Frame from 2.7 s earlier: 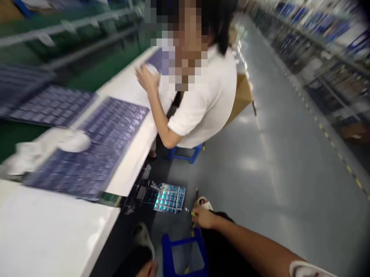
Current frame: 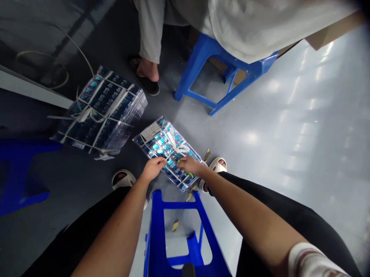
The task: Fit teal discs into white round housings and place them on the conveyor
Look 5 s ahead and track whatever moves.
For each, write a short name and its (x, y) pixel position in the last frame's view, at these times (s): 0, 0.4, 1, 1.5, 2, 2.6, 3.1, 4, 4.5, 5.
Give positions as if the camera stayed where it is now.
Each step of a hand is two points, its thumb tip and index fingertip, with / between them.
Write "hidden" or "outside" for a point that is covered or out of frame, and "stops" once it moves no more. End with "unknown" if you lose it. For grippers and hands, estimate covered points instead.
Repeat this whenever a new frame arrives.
green-handled cutters: hidden hidden (193, 190) (169, 191) (176, 202) (195, 192) (195, 188) (203, 186) hidden hidden
white strap with a bow knot: (176, 147) (176, 147) (176, 147) (176, 147) (176, 147) (176, 147) (206, 143) (227, 163) (240, 174) (231, 147)
thin white strap: hidden hidden hidden hidden hidden hidden (153, 165) (153, 165) (153, 165) (144, 145)
left hand: (168, 162)/(167, 160) (167, 162)/(166, 160) (168, 164)/(167, 161) (167, 167)/(166, 162) (159, 162)/(157, 158) (190, 181)/(187, 176) (192, 186)/(189, 182) unknown

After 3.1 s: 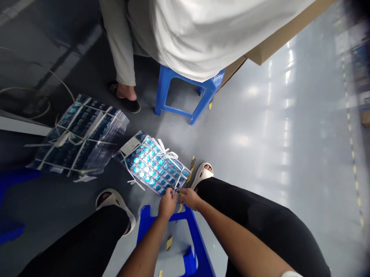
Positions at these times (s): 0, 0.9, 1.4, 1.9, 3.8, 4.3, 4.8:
green-handled cutters: (180, 199) (188, 195) hidden hidden (155, 171) (153, 172) (145, 158)
white strap with a bow knot: (166, 154) (187, 170) (197, 178) (200, 155) (195, 154) stops
thin white strap: (135, 181) (135, 181) (135, 181) (125, 162) (139, 140) (137, 138) (132, 144)
right hand: (176, 194)/(177, 192) (189, 206)/(190, 201) (197, 189)/(198, 185) (192, 175)/(194, 172) (143, 164)/(144, 161) (141, 162)/(142, 162) (138, 150)/(138, 151)

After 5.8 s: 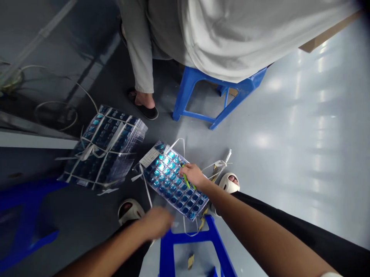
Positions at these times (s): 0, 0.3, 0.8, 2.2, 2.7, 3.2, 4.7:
green-handled cutters: (186, 178) (179, 167) (165, 160) (166, 169) (166, 172) (170, 177) (180, 149)
thin white strap: (143, 177) (149, 187) (151, 183) (152, 183) (152, 181) (141, 176) (145, 178)
left hand: (171, 223)/(170, 219) (153, 186)/(151, 180) (145, 168)/(141, 165) (149, 165)/(145, 161) (150, 164)/(147, 160) (142, 164)/(140, 160) (142, 170)/(139, 165)
right hand: (178, 168)/(179, 167) (172, 160)/(172, 160) (160, 149)/(160, 151) (161, 158)/(160, 160) (155, 162)/(155, 164) (154, 165)/(155, 165) (173, 137)/(175, 135)

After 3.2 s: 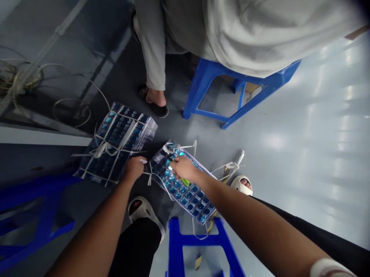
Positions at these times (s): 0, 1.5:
green-handled cutters: (182, 177) (190, 148)
right hand: (165, 164)/(166, 164) (183, 135)/(186, 133)

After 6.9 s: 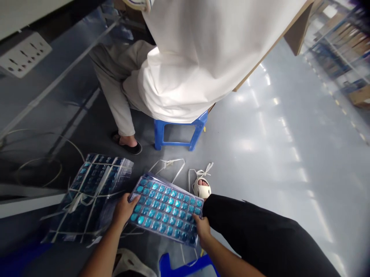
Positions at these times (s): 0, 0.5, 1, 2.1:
left hand: (138, 196)/(135, 194) (139, 198)/(138, 198) (138, 202)/(140, 200) unknown

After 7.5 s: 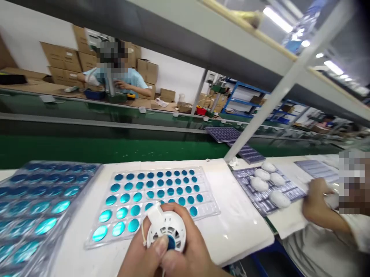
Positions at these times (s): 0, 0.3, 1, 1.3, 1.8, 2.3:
white round housing: (166, 232) (199, 198) (168, 132) stops
white round housing: (279, 199) (279, 199) (283, 198) (195, 195) (185, 192) (190, 198)
teal disc: (169, 243) (201, 200) hidden hidden hidden hidden
right hand: (160, 258)/(162, 213) (220, 208)/(214, 189) (275, 197)/(293, 192) (201, 205)/(209, 176) (203, 194)/(206, 197) (199, 201)/(199, 201)

